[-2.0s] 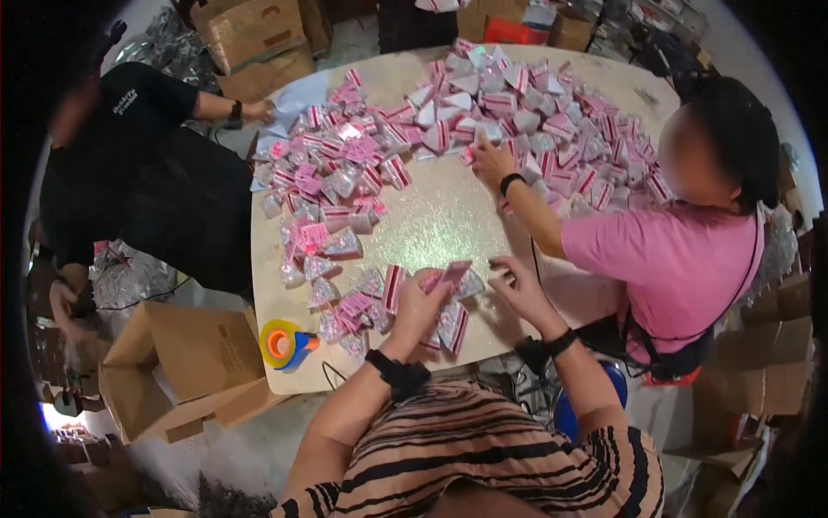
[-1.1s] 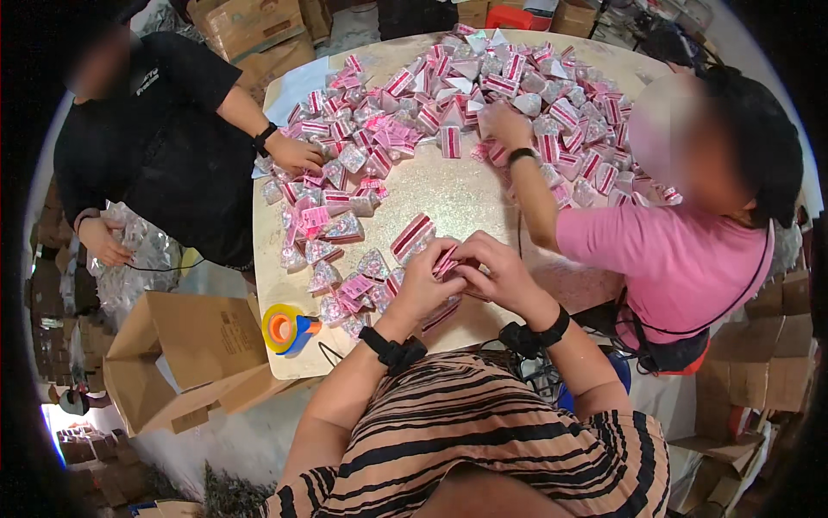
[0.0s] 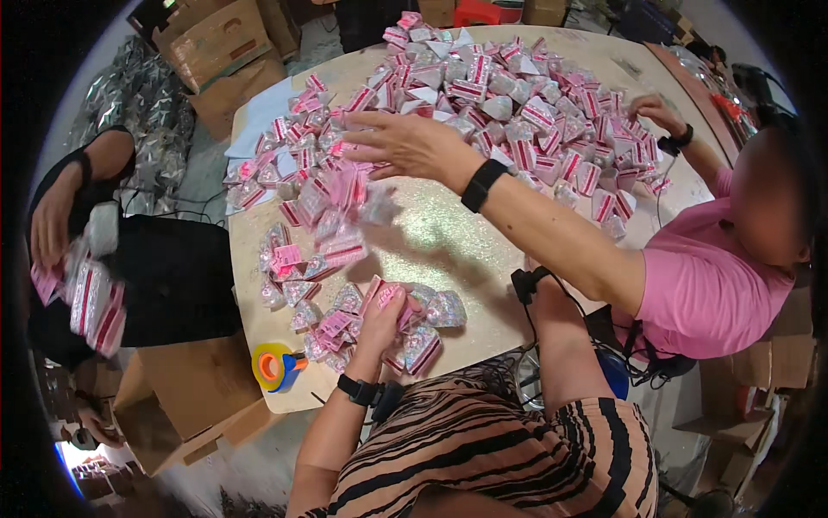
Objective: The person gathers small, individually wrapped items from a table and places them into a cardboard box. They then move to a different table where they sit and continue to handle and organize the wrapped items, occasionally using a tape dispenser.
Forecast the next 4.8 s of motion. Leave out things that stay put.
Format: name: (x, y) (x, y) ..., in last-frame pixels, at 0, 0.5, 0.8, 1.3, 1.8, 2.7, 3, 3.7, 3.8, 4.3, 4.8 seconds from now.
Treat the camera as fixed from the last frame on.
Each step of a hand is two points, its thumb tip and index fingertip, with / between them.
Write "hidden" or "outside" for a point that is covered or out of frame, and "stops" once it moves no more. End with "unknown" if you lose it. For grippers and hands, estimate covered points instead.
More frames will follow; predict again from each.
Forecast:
bunch of pink-tagged pyramid packets: (411, 320) (416, 331) (414, 335) (421, 324) (434, 344) (432, 331) (438, 334) (438, 285) (437, 279) (430, 291) (436, 308)
pyramid packet with pink stripe: (516, 229) (501, 232) (428, 314) (442, 350) hidden hidden hidden hidden hidden hidden hidden
left hand: (400, 289)/(409, 291) (408, 286)/(416, 289) (390, 270)/(412, 279) (435, 299)/(431, 282) (441, 308)/(447, 293) (449, 307)/(456, 297) (449, 299)/(454, 297) (417, 246)/(424, 240) (406, 241)/(416, 237) (407, 256)/(410, 248) (414, 268)/(417, 264)
right hand: (421, 158)/(405, 133) (507, 226)/(515, 209) (449, 300)/(439, 269) (446, 300)/(439, 285) (441, 308)/(426, 297) (440, 329)/(428, 282) (439, 327)/(428, 283) (560, 295)/(565, 287) (561, 299)/(565, 294) (561, 302)/(563, 301) (536, 295)/(535, 294)

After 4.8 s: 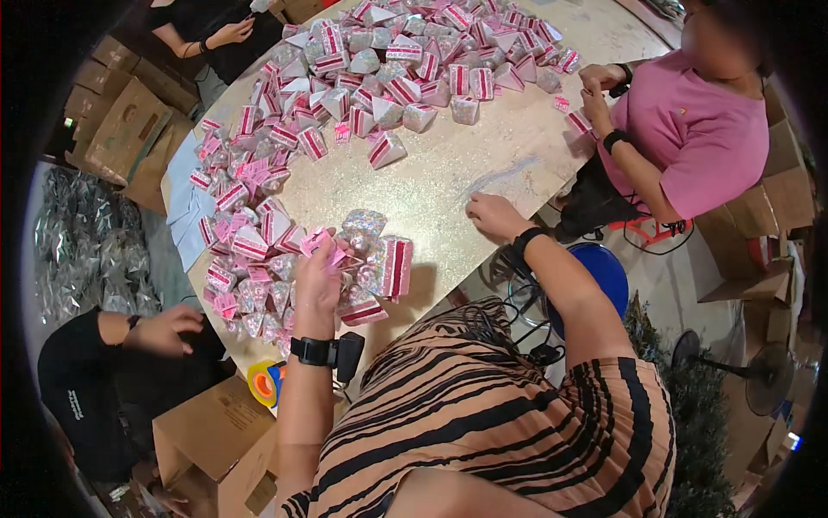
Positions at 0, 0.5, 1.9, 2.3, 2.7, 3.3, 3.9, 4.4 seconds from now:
left hand: (327, 236)/(333, 231) (340, 244)/(345, 243) (364, 230)/(368, 230) (366, 226)/(371, 226) (367, 226)/(371, 231) (361, 233)/(365, 231) stops
right hand: (476, 215)/(476, 215) (457, 203)/(457, 201) (365, 220)/(362, 215) (368, 216)/(364, 210) (377, 213)/(368, 206) (369, 219)/(367, 217) stops

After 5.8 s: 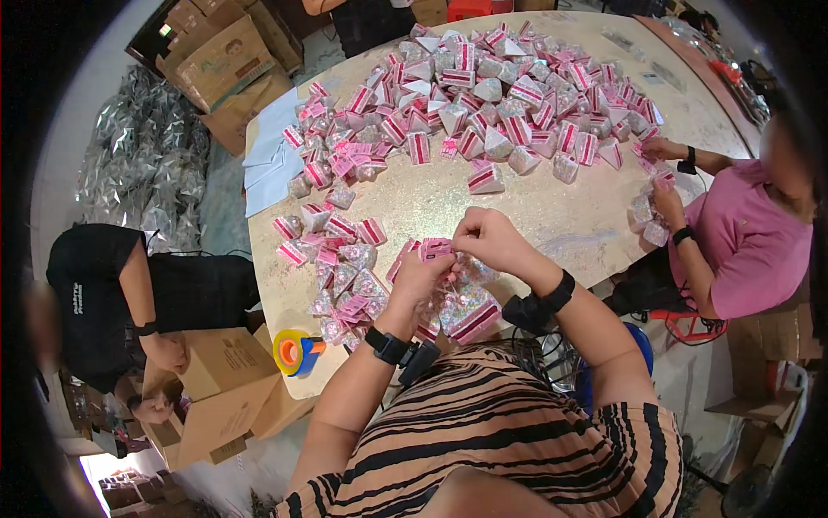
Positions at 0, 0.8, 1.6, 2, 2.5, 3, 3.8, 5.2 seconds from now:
bunch of pink-tagged pyramid packets: (450, 293) (450, 297) (441, 281) (447, 285) (454, 280) (458, 261) (460, 257) (464, 258)
left hand: (453, 256)/(456, 255) (455, 260)/(458, 258) (462, 268)/(466, 243) (468, 275)/(474, 257) (456, 246)/(463, 241) (434, 227)/(440, 227) (444, 223)/(446, 231) (463, 226)/(466, 233)
right hand: (458, 245)/(459, 244) (455, 254)/(457, 251) (473, 260)/(472, 253) (469, 247)/(465, 246) (462, 227)/(462, 229) (492, 238)/(493, 235) (486, 212)/(488, 209) (474, 225)/(476, 221)

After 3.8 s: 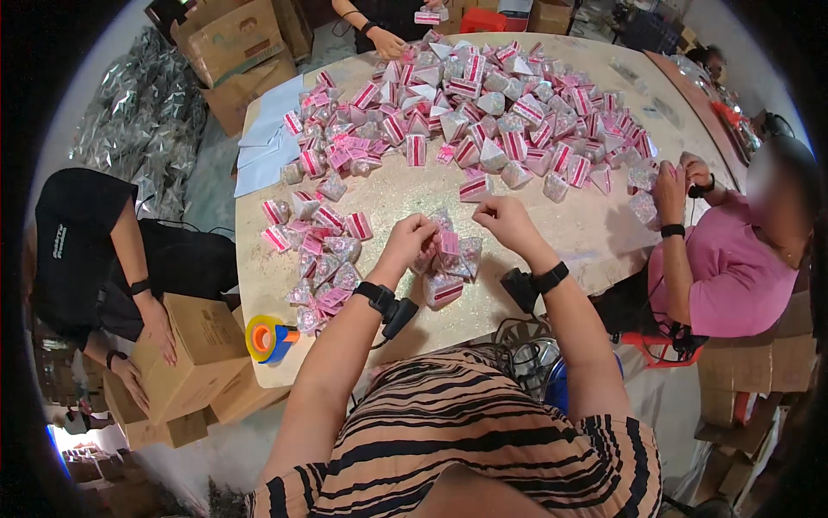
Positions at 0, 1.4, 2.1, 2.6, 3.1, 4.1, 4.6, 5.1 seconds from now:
bunch of pink-tagged pyramid packets: (446, 259) (450, 259) (449, 261) (447, 258) (443, 260) (441, 262) (444, 263) (393, 271)
left hand: (435, 224)/(435, 232) (453, 229)/(455, 236) (455, 235)/(460, 241) (436, 227)/(439, 231) (443, 235)/(448, 240) (433, 246)/(440, 253) (422, 224)/(424, 222) (386, 233)/(385, 231)
right hand: (478, 218)/(480, 216) (465, 228)/(466, 225) (463, 230)/(455, 230) (488, 220)/(490, 221) (455, 232)/(455, 229) (445, 243)/(441, 238) (435, 211)/(436, 206) (436, 208)/(438, 190)

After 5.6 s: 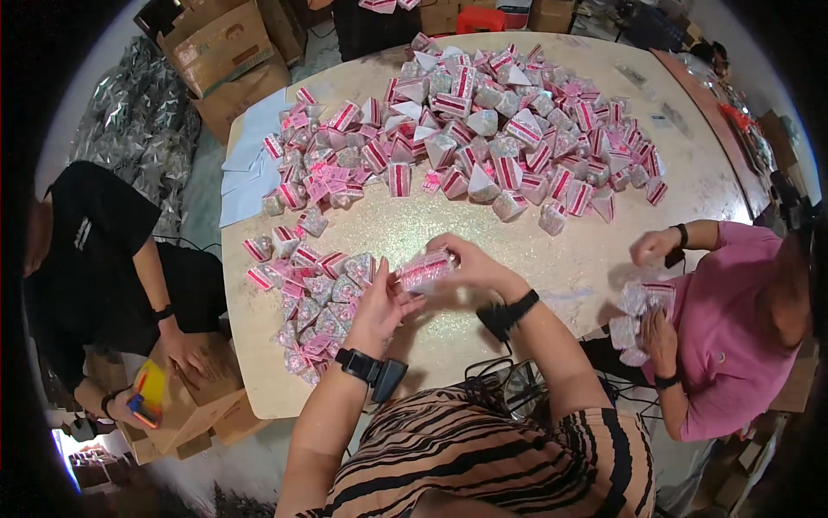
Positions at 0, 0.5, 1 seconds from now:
pyramid packet with pink stripe: (426, 271) (421, 339) (410, 329)
left hand: (385, 261)/(408, 271) (401, 289)/(411, 290) (389, 289)/(402, 284)
right hand: (437, 283)/(432, 250) (438, 332)/(416, 309) (513, 218)/(511, 220)

